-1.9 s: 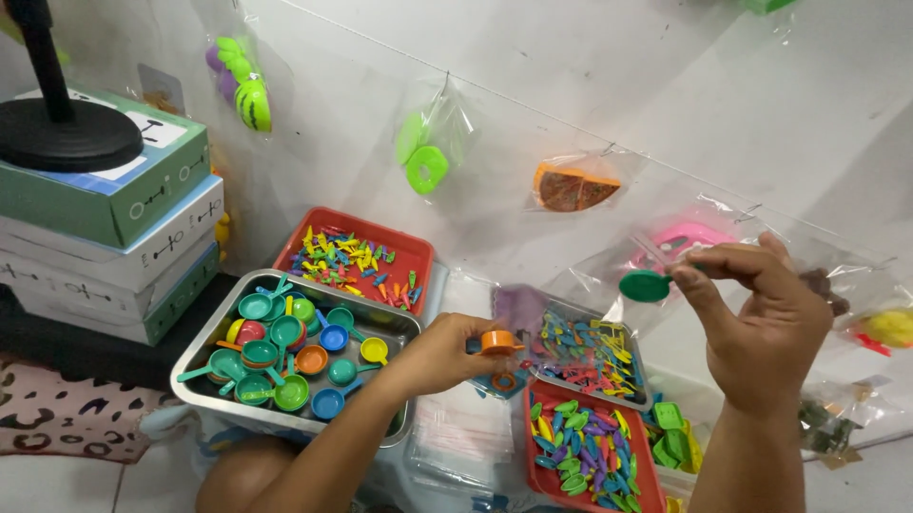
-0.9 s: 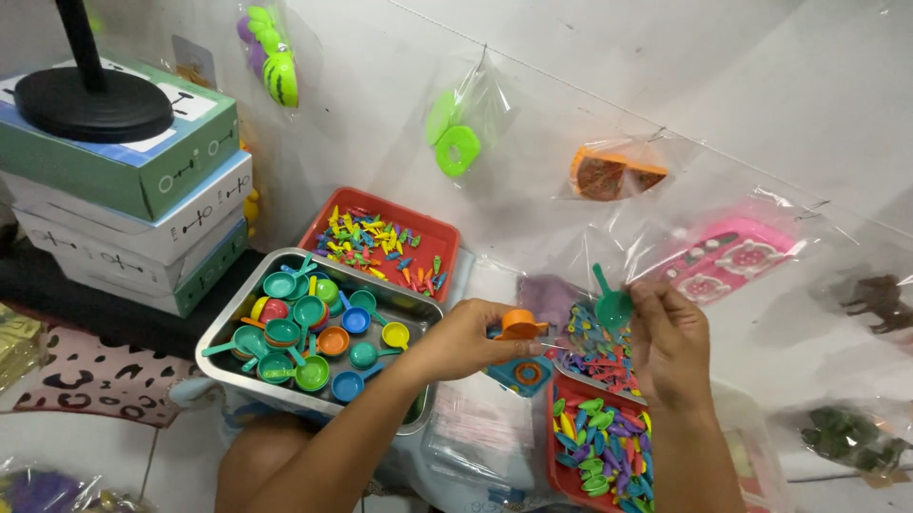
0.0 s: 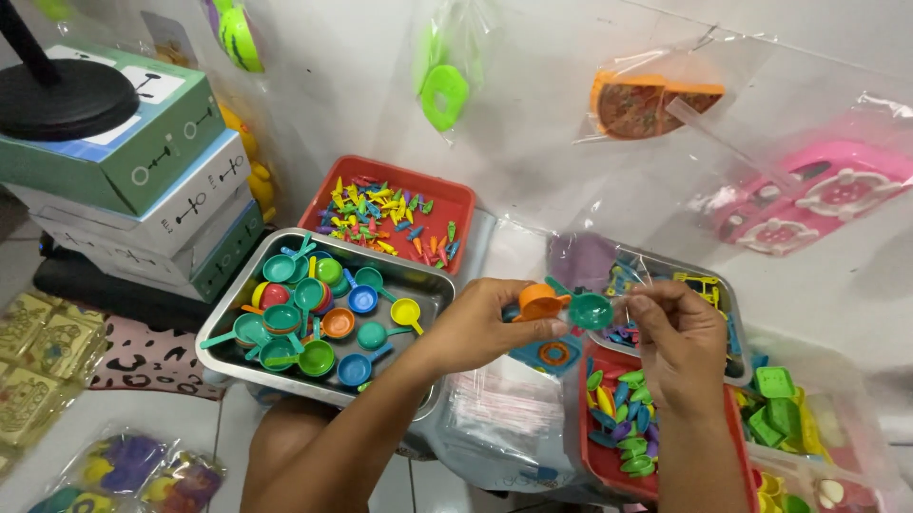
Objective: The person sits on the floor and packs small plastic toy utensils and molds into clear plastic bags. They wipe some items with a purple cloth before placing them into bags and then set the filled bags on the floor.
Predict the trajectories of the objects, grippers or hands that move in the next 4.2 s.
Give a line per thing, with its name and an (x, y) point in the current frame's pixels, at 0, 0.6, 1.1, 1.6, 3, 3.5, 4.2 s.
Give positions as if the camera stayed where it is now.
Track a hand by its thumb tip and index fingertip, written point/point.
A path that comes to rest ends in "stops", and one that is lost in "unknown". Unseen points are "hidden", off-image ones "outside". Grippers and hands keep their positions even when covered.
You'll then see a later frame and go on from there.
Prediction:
clear plastic bag with blue toy stove and orange pot: (559, 311) (531, 260) (499, 256) (518, 282) (574, 340) stops
dark green toy frying pan: (589, 309) (544, 258) (514, 255) (537, 292) (578, 357) (585, 357) (587, 358)
pair of small blue toy vegetables: hidden (555, 345) (529, 352) (594, 324) (604, 331) (606, 334) (602, 326)
left hand: (569, 329)/(555, 323) (539, 272)/(525, 270) (507, 268)/(494, 260) (526, 300)/(522, 298) (565, 365)/(562, 350) stops
right hand: (634, 298)/(635, 289) (644, 296)/(648, 272) (537, 353)/(534, 339) (611, 330)/(610, 306) (666, 332)/(676, 279) (612, 318)/(609, 304) (598, 317)/(602, 317)

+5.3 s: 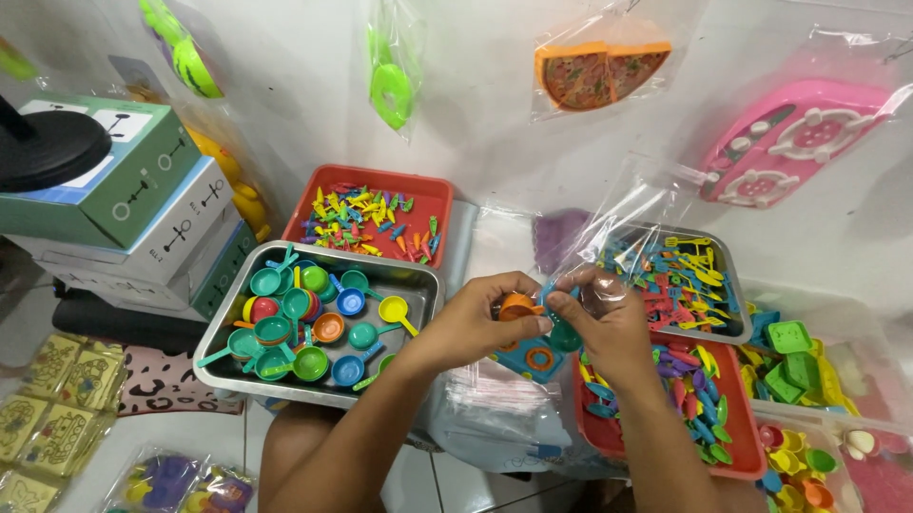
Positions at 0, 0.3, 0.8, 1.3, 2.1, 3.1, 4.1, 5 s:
dark green toy frying pan: (564, 335) (549, 322) (548, 327) (548, 324) (550, 318) hidden (562, 319) (580, 334)
pair of small blue toy vegetables: (553, 295) (547, 285) (542, 287) (544, 287) (537, 277) (539, 284) (553, 293) (542, 298)
left hand: (554, 333)/(554, 310) (536, 304)/(531, 291) (531, 306)/(533, 296) (528, 303)/(528, 291) (530, 292)/(533, 284) (539, 297)/(538, 288) (544, 293)/(535, 280) (557, 342)/(556, 295)
right hand: (549, 296)/(561, 287) (543, 314)/(548, 291) (541, 318)/(542, 295) (543, 320)/(550, 314) (554, 316)/(555, 287) (543, 307)/(553, 302) (579, 282)/(580, 275) (573, 289)/(577, 272)

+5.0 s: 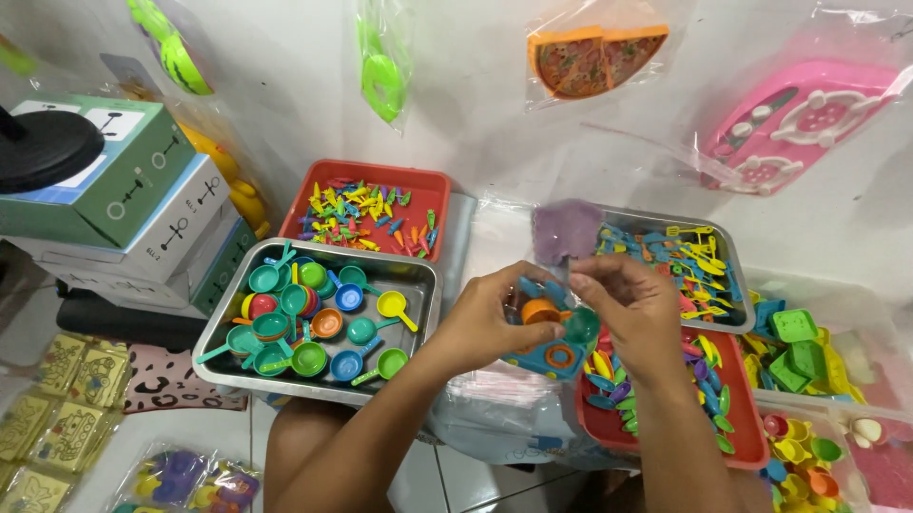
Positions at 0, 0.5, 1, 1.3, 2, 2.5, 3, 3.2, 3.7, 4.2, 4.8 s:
clear plastic bag with blue toy stove and orange pot: (551, 311) (550, 307) (552, 308) (556, 309) (558, 302) (563, 306) (561, 312) (561, 311) (453, 212) (468, 237) (461, 234)
dark green toy frying pan: (581, 326) (578, 325) (579, 328) (582, 330) (584, 326) (586, 329) (582, 336) (583, 336) (472, 216) (493, 242) (488, 242)
pair of small blue toy vegetables: (542, 291) (543, 274) (540, 277) (547, 276) (549, 278) (539, 291) (538, 302) (534, 297) (414, 218) (439, 233) (436, 232)
left hand: (557, 334)/(555, 287) (553, 338)/(547, 283) (558, 343)/(553, 270) (564, 346)/(553, 268) (559, 343)/(549, 260) (561, 354)/(557, 270) (554, 351)/(550, 271) (562, 338)/(566, 281) (456, 236)/(442, 206) (472, 258)/(463, 223) (469, 258)/(461, 220)
right hand: (573, 281)/(577, 264) (557, 281)/(567, 263) (554, 288)/(564, 269) (562, 290)/(572, 275) (574, 280)/(571, 268) (599, 269)/(582, 254) (579, 289)/(572, 286) (594, 275)/(580, 268) (565, 283)/(563, 262) (515, 311)/(520, 303) (512, 314)/(516, 300)

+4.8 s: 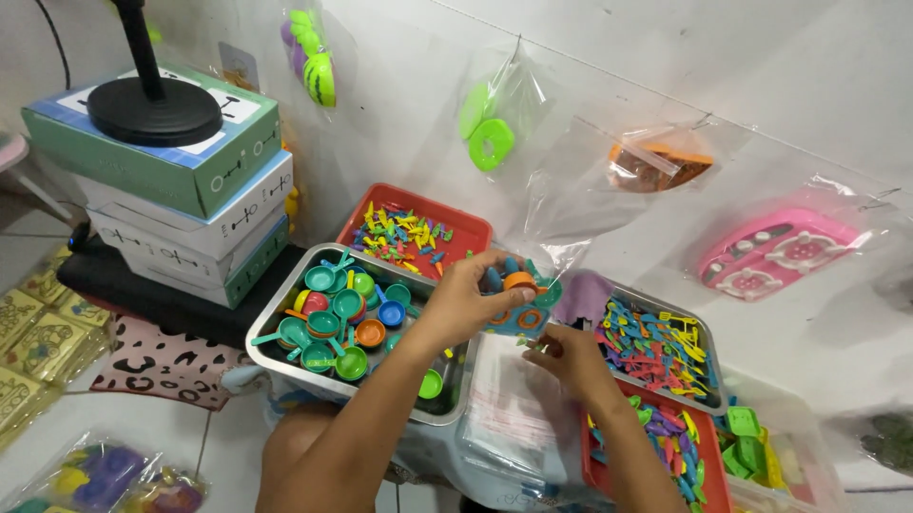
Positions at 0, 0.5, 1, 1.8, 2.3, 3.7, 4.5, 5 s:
clear plastic bag with blue toy stove and orange pot: (524, 279) (558, 318) (577, 328) (576, 326) (575, 323) (568, 332) (555, 329) (563, 337)
dark green toy frying pan: (546, 291) (569, 338) (581, 352) (583, 351) (582, 346) (580, 358) (572, 350) (582, 342)
pair of small blue toy vegetables: (501, 272) (530, 309) (540, 322) (540, 322) (538, 319) (537, 327) (530, 315) (544, 328)
pair of small light green toy vegetables: (532, 343) (724, 280) (722, 258) (688, 264) (726, 239) (679, 259) (575, 324) (583, 336)
left hand: (529, 300)/(523, 267) (553, 338)/(560, 306) (565, 354)/(573, 315) (566, 352)/(572, 318) (565, 349)/(572, 314) (564, 358)/(569, 324) (558, 345)/(564, 314) (563, 360)/(566, 314)
right hand: (526, 361)/(531, 348) (720, 302)/(762, 280) (721, 271)/(734, 255) (699, 268)/(699, 254) (736, 242)/(749, 228) (698, 242)/(702, 230) (699, 246)/(744, 189) (596, 331)/(594, 317)

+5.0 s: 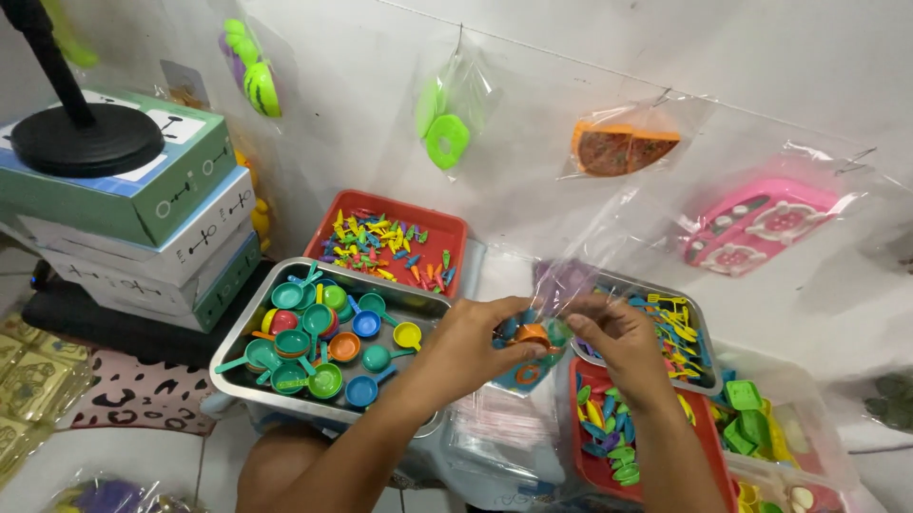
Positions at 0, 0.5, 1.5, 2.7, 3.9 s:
clear plastic bag with blue toy stove and orange pot: (538, 331) (558, 348) (549, 348) (541, 356) (562, 325)
dark green toy frying pan: (558, 335) (573, 364) (569, 363) (560, 358) (591, 315)
pair of small blue toy vegetables: (518, 323) (521, 332) (527, 347) (521, 346) (536, 296)
pair of small light green toy vegetables: (555, 329) (562, 348) (561, 354) (550, 349) (573, 295)
left hand: (536, 357)/(536, 308) (554, 330)/(562, 316) (539, 313)/(542, 321) (518, 344)/(522, 327) (567, 348)/(557, 312)
right hand: (574, 321)/(570, 307) (583, 339)/(588, 327) (584, 343)/(589, 310) (567, 353)/(567, 343) (659, 333)/(585, 305)

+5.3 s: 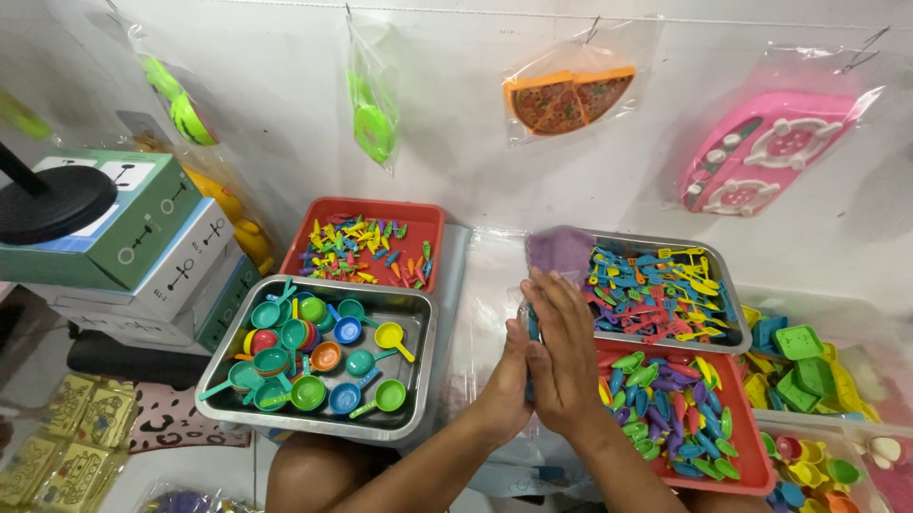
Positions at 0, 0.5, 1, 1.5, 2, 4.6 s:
clear plastic bag with blue toy stove and orange pot: (531, 328) (538, 330) (535, 331) (551, 322) (525, 349) outside
dark green toy frying pan: hidden hidden hidden (578, 300) (555, 334) outside
pair of small blue toy vegetables: hidden hidden hidden (511, 296) (484, 329) outside
pair of small light green toy vegetables: hidden hidden hidden (555, 282) (524, 313) hidden
left hand: (509, 324)/(566, 306) (524, 333)/(570, 299) (534, 337)/(555, 286) (535, 316)/(550, 293) (535, 383)/(528, 345) outside
right hand: (536, 340)/(525, 287) (544, 347)/(539, 288) (538, 345)/(530, 285) (578, 323)/(607, 270) (595, 339)/(550, 305) unknown

